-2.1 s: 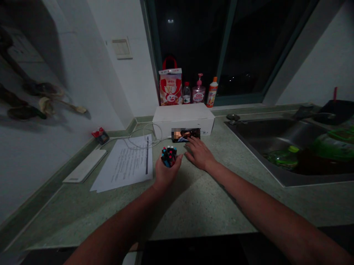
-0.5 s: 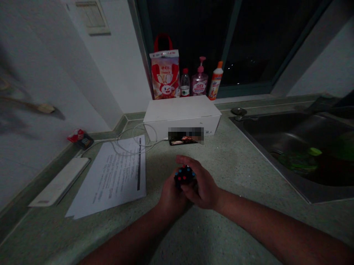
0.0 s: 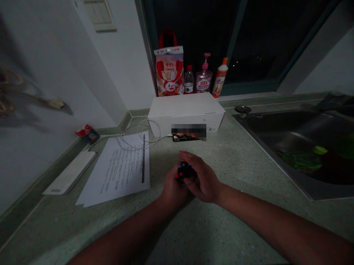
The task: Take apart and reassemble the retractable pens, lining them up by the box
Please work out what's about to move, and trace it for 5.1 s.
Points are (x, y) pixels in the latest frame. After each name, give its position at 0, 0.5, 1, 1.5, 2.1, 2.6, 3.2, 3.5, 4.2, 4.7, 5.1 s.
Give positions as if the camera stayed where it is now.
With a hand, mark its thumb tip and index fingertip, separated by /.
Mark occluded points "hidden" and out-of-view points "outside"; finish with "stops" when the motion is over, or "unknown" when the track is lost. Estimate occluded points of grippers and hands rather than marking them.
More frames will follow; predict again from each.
bunch of retractable pens: (185, 172) (186, 172) (190, 169) (180, 162) (129, 160) (131, 162) (130, 162) (129, 161) (128, 162) (131, 159) (124, 170)
left hand: (195, 175)/(192, 173) (196, 176)/(193, 173) (196, 175)/(193, 171) (190, 164)/(184, 157) (134, 164)/(125, 160) (136, 164)/(127, 161) (136, 163)/(127, 161) (134, 161)/(125, 159) (135, 161)/(125, 159) (140, 165)/(134, 167) (137, 164)/(132, 165)
right hand: (185, 181)/(184, 158) (182, 187)/(177, 166) (185, 178)/(181, 165) (187, 170)/(186, 149) (181, 173)/(178, 158) stops

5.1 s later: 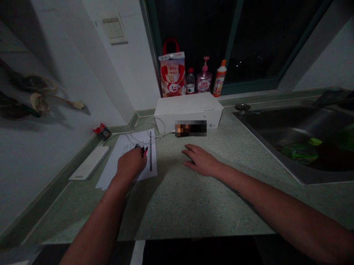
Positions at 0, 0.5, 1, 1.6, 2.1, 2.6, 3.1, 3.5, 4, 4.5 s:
red pen barrel: (145, 152) (151, 155) (170, 155) (192, 153) (192, 148) (189, 152) (192, 150) (192, 151) (189, 151) (192, 148)
left hand: (145, 156)/(141, 157) (149, 158)/(146, 161) (164, 160)/(163, 161) (184, 155)/(187, 152) (179, 151)/(183, 152) stops
right hand: (185, 163)/(182, 152) (185, 163)/(183, 152) (180, 160)/(176, 147) (192, 150)/(197, 155) (190, 150)/(188, 150) (190, 150)/(188, 154) (189, 151)/(187, 151) (188, 152)/(186, 150) (188, 152)/(185, 152) (190, 149)/(189, 149)

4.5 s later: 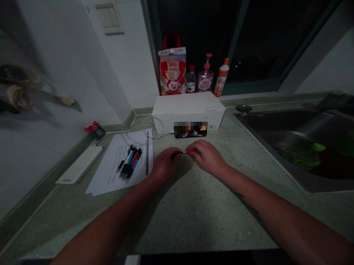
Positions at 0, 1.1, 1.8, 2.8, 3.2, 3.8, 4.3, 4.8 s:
red pen barrel: (191, 151) (192, 146) (188, 148) (192, 158) (190, 158) (187, 155) stops
black pen grip section: (175, 155) (166, 152) hidden hidden (165, 156) (165, 156) (167, 154) (171, 153)
thin white ink refill: (184, 152) (175, 150) (178, 150) (175, 150) (175, 150) (175, 150) (175, 151) (179, 150)
left hand: (178, 155)/(181, 152) (167, 153)/(169, 151) (180, 156)/(185, 153) (176, 169)/(178, 165) (183, 165)/(185, 168) (184, 160)/(185, 160) (167, 156)/(166, 154) (169, 154)/(171, 154)
right hand: (190, 152)/(188, 151) (192, 147)/(187, 146) (189, 150)/(185, 148) (194, 161)/(194, 159) (191, 158)/(189, 158) (189, 155)/(186, 155) (190, 155)/(188, 154) (187, 156)/(184, 151)

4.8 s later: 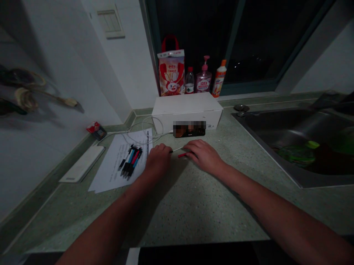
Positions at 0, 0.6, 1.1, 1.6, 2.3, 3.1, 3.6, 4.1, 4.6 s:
black pen grip section: (171, 152) (172, 152) (175, 159) (174, 160) (174, 158) (182, 154) stops
thin white ink refill: (178, 149) (184, 149) (186, 155) (188, 157) (186, 162) stops
left hand: (169, 153)/(171, 153) (169, 155)/(172, 154) (176, 158)/(179, 159) (174, 160)/(177, 160) (177, 158)/(179, 157) (179, 155)/(181, 157) (176, 151)/(177, 156) (180, 153)/(180, 155) (180, 153)/(180, 154)
right hand: (186, 154)/(183, 150) (192, 149)/(191, 150) (188, 155)/(185, 155) (194, 155)/(193, 157) (191, 161)/(190, 160) (187, 151)/(186, 154) (183, 152)/(183, 149) (185, 152)/(184, 154) (183, 155)/(181, 151)

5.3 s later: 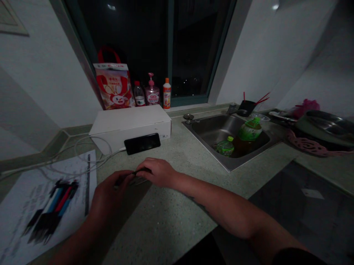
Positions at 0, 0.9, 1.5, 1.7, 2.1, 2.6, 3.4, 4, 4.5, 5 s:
black pen grip section: (137, 172) (147, 171) (146, 187) (146, 186) (138, 176) (136, 173) (136, 173) (136, 173) (138, 174) (151, 191)
left hand: (131, 175)/(133, 176) (125, 175)/(128, 172) (122, 183)/(129, 177) (122, 181)/(127, 181) (132, 176)/(134, 176) (134, 178)/(136, 175) (132, 176)/(135, 174) (132, 176)/(135, 174) (135, 177)/(137, 176) (142, 193)/(146, 191)
right hand: (136, 174)/(136, 172) (143, 175)/(141, 174) (143, 195)/(143, 189) (144, 192)/(144, 189) (142, 177)/(142, 175) (142, 173)/(141, 176) (141, 171)/(142, 174) (141, 170)/(144, 175) (142, 169)/(147, 178) (152, 178)/(152, 180)

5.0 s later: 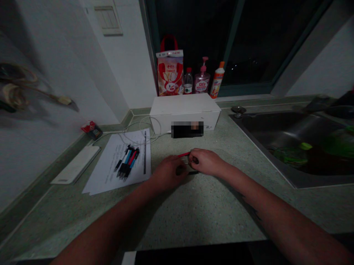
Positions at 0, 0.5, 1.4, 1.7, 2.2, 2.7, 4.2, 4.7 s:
red pen barrel: (184, 155) (184, 155) (184, 155) (185, 154) (186, 153) (184, 150) (194, 145) (192, 146)
thin white ink refill: (185, 163) (185, 163) (185, 163) (185, 163) (185, 163) (185, 163) (187, 153) (184, 150)
left hand: (184, 172)/(186, 171) (174, 162)/(176, 166) (180, 163)/(181, 166) (182, 160)/(185, 158) (177, 156)/(179, 157) (174, 150)/(175, 149) (174, 154)/(177, 156) (172, 151)/(177, 151)
right hand: (192, 162)/(192, 163) (193, 162)/(192, 163) (189, 163)/(188, 164) (191, 153)/(187, 151) (192, 153)/(190, 152) (189, 151)/(186, 150) (196, 146)/(195, 146) (193, 147)/(193, 148)

